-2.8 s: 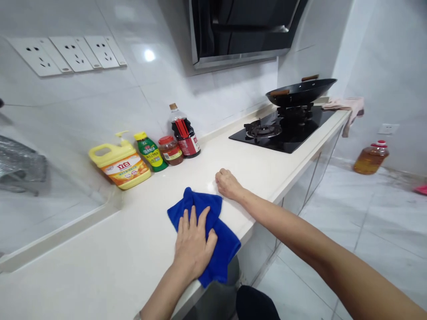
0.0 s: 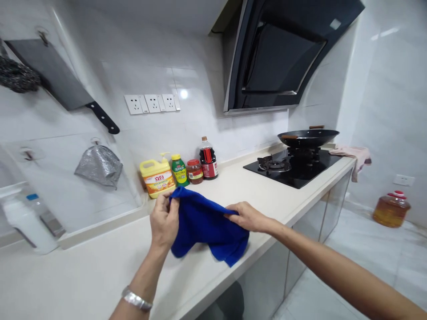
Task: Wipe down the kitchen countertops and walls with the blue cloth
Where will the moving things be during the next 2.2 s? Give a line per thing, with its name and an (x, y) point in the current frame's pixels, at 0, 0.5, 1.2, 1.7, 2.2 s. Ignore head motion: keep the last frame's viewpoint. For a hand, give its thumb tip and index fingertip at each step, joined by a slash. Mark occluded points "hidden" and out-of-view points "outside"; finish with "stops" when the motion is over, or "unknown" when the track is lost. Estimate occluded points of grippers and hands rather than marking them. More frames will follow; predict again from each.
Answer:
blue cloth: (207, 224) (195, 175) (217, 237) (248, 210) (286, 191)
left hand: (177, 196)/(175, 193) (170, 187)/(168, 185) (177, 226)/(180, 226) (178, 234)/(175, 227) (178, 235)/(174, 228)
right hand: (228, 216)/(224, 221) (228, 172)/(217, 168) (195, 252)/(190, 232) (234, 216)/(232, 203) (273, 190)/(272, 184)

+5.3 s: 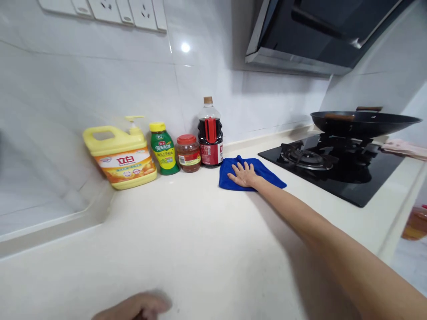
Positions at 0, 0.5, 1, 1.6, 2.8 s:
blue cloth: (247, 174) (223, 233) outside (322, 237) outside
right hand: (228, 175)/(233, 166) (192, 248)/(198, 215) outside (302, 236)/(301, 212) outside/(173, 304)

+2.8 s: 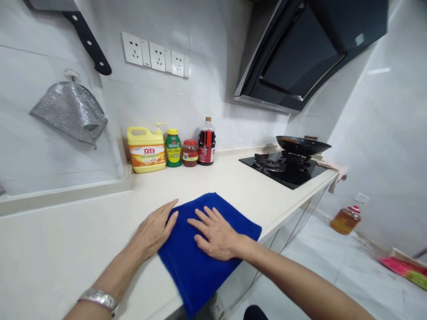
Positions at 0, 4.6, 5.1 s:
blue cloth: (206, 246) (234, 207) (175, 248)
left hand: (175, 212)/(175, 201) (158, 209)/(159, 210) (146, 204)/(149, 211)
right hand: (194, 239)/(189, 220) (223, 201)/(225, 191) (153, 247)/(156, 223)

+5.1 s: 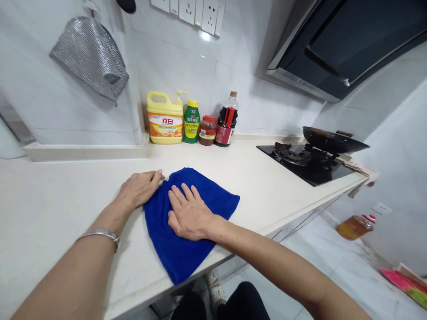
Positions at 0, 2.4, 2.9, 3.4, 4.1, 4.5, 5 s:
blue cloth: (187, 219) (281, 194) (269, 197) (182, 241) (239, 185) (251, 192) (226, 229)
right hand: (167, 214)/(170, 192) (268, 186)/(264, 178) (256, 188)/(257, 180) (169, 238)/(167, 211) (226, 177)/(225, 169) (238, 184)/(237, 175) (215, 228)/(213, 205)

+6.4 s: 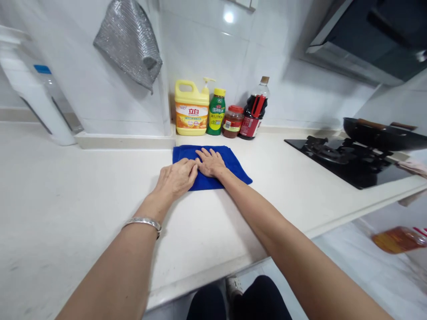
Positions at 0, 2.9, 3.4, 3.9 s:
blue cloth: (208, 167) (343, 186) (284, 220) (270, 220)
left hand: (196, 167)/(197, 166) (347, 212)/(352, 192) (281, 242)/(312, 235) (264, 255)/(297, 253)

